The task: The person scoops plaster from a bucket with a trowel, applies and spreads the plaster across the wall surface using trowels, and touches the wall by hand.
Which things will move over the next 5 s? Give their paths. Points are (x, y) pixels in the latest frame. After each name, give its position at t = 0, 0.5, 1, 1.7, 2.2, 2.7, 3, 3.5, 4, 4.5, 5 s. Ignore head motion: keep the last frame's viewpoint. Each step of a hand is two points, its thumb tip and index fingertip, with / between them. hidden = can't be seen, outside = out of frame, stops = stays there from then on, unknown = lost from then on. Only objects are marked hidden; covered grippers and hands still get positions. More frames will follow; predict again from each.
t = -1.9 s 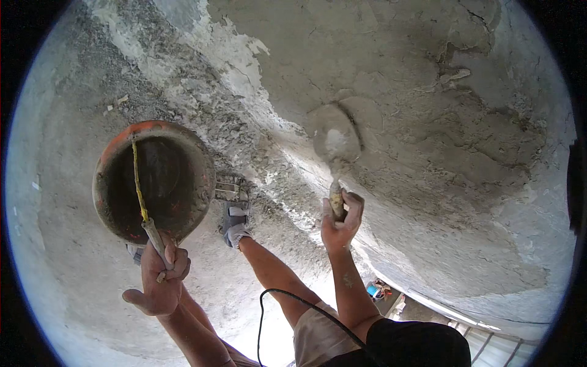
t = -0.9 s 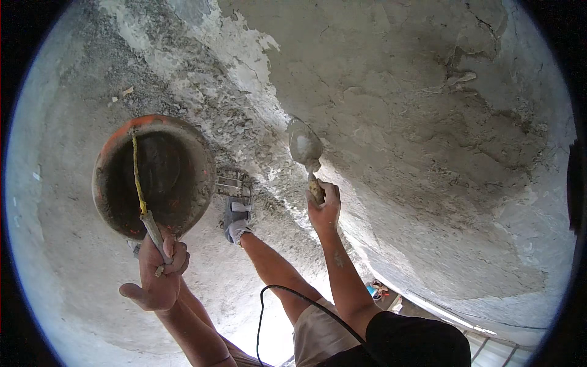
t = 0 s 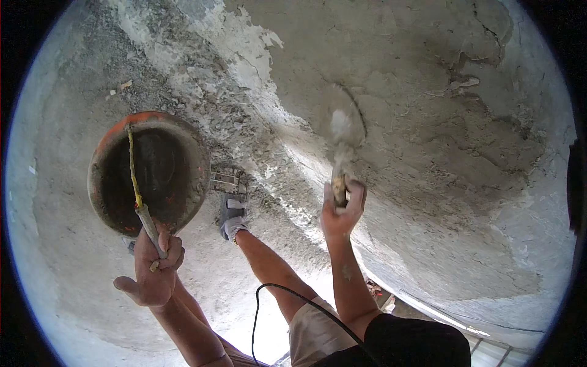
orange plaster bucket: (150, 174) (147, 173) (143, 171) (151, 170) (130, 203) (131, 222) stops
small rounded trowel with wooden handle: (342, 151) (330, 153) (307, 157) (244, 190) (145, 231) stops
long flat finishing trowel: (225, 179) (225, 179) (225, 179) (204, 179) (196, 179) (228, 151) (404, 62) (272, 88) (333, 57) (324, 53) (271, 71)
left hand: (105, 290)/(163, 237) (104, 291)/(161, 239) (103, 284)/(160, 228) (100, 273)/(161, 219) (99, 327)/(133, 289) (93, 289)/(120, 253) (97, 283)/(125, 247) (98, 285)/(124, 251) (94, 283)/(126, 265) (97, 289)/(124, 261) (100, 288)/(126, 257)
right hand: (328, 187)/(344, 183) (324, 190)/(339, 181) (301, 195)/(314, 186) (256, 229)/(263, 212) (220, 191)/(225, 172) (254, 192)/(264, 182) (381, 116)/(394, 123) (272, 119)/(286, 113) (312, 100)/(331, 101) (308, 102)/(326, 99) (268, 103)/(285, 94)

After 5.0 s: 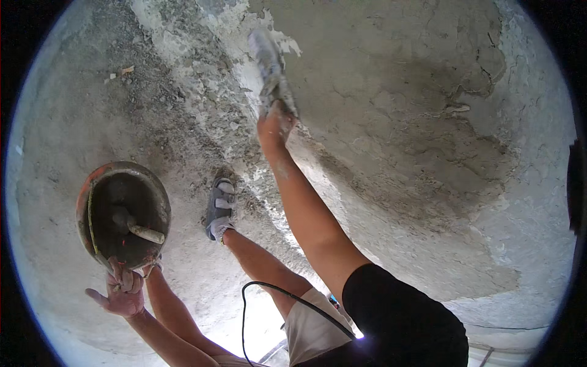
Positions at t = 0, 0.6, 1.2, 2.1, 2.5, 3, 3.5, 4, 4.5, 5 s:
orange plaster bucket: (123, 217) (123, 217) (125, 217) (121, 218) (113, 236) hidden hidden hidden hidden hidden
small rounded trowel with wooden handle: (132, 227) (132, 227) (132, 227) (132, 227) (132, 227) (132, 227) (132, 227) (132, 227) (132, 227) (92, 230)
long flat finishing trowel: (273, 77) (324, 67) (230, 163) (187, 184) (187, 184) (187, 184) (187, 184) (187, 184) (187, 184) hidden
left hand: (88, 288)/(118, 255) (86, 286)/(118, 254) (87, 286)/(120, 264) (91, 280)/(127, 257) (99, 292)/(128, 273) unknown
right hand: (266, 108)/(282, 101) (299, 111)/(315, 106) (244, 181)/(251, 166) (223, 203)/(230, 207) (230, 261)/(231, 258) (323, 273)/(327, 272) (302, 305)/(297, 306) (284, 318)/(279, 319) (398, 245)/(386, 230) outside

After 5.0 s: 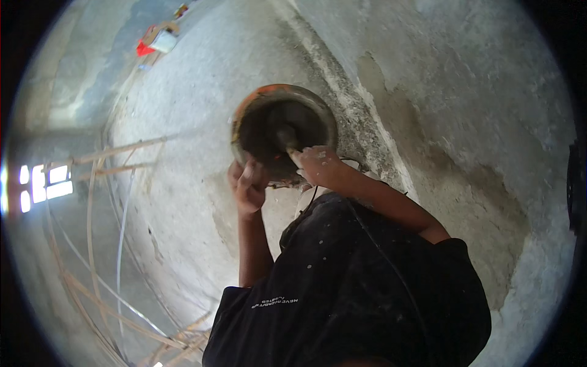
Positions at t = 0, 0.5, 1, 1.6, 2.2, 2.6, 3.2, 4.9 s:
orange plaster bucket: (284, 134) (312, 168) (326, 172) (332, 175) (327, 187) (330, 184) (327, 181) (330, 174)
small rounded trowel with wooden handle: (291, 147) (317, 160) (339, 172) (349, 168) (348, 170) (348, 170) (343, 163) (348, 172)
left hand: (249, 167)/(254, 166) (321, 199)/(321, 194) (333, 212)/(340, 199) (356, 227)/(362, 212) (321, 232)/(335, 214) (308, 226)/(327, 212) (307, 216)/(327, 204) (298, 216)/(321, 207)
right hand: (300, 169)/(302, 159) (330, 199)/(327, 186) (343, 181)/(347, 165) (371, 170)/(369, 159) (392, 142)/(372, 145) (410, 140)/(382, 125) (363, 169)/(367, 155) (360, 180)/(359, 166)

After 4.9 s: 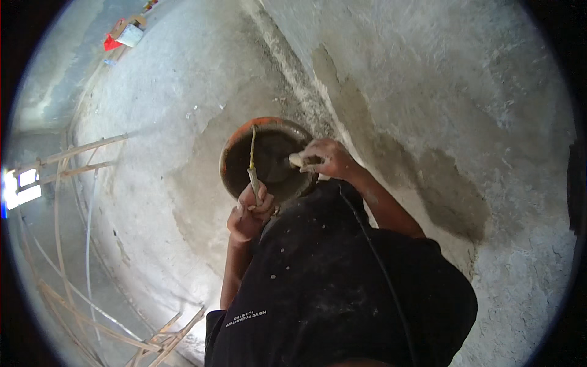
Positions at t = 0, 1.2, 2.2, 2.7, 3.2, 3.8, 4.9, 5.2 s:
orange plaster bucket: (269, 161) (237, 165) (256, 156) (265, 165) (258, 165) (256, 167) (253, 169) (252, 174)
small rounded trowel with wooden handle: (292, 161) (262, 177) stops
left hand: (235, 203)/(262, 195) (224, 198)/(247, 192) (277, 265)/(274, 241) (277, 265)/(271, 243) (269, 269)/(267, 246) (270, 266)/(269, 241) (267, 260)/(259, 242) (267, 260)/(258, 243)
right hand: (305, 168)/(304, 155) (310, 92)/(290, 80) (274, 76)/(258, 80) (281, 141)/(267, 134) (311, 97)/(305, 89) (287, 84)/(266, 88) (257, 130)/(244, 118) (263, 146)/(250, 128)

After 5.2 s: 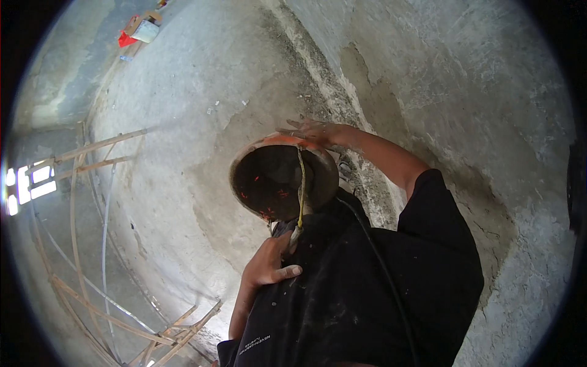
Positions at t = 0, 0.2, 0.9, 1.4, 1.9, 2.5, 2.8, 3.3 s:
orange plaster bucket: (284, 179) (284, 179) (276, 172) (275, 173) (273, 173) (280, 169) (268, 174) (273, 169)
left hand: (302, 271)/(290, 251) (299, 270)/(288, 250) (285, 259)/(284, 239) (287, 256)/(286, 238) (286, 255)/(285, 237) (288, 255)/(290, 236) (274, 247)/(285, 232) (273, 238)/(283, 226)
right hand: (294, 148)/(280, 128) (302, 148)/(290, 130) (341, 110)/(336, 95) (335, 100)/(329, 88) (324, 97)/(321, 84) (311, 142)/(310, 133) (362, 118)/(354, 107) (405, 88)/(362, 66)

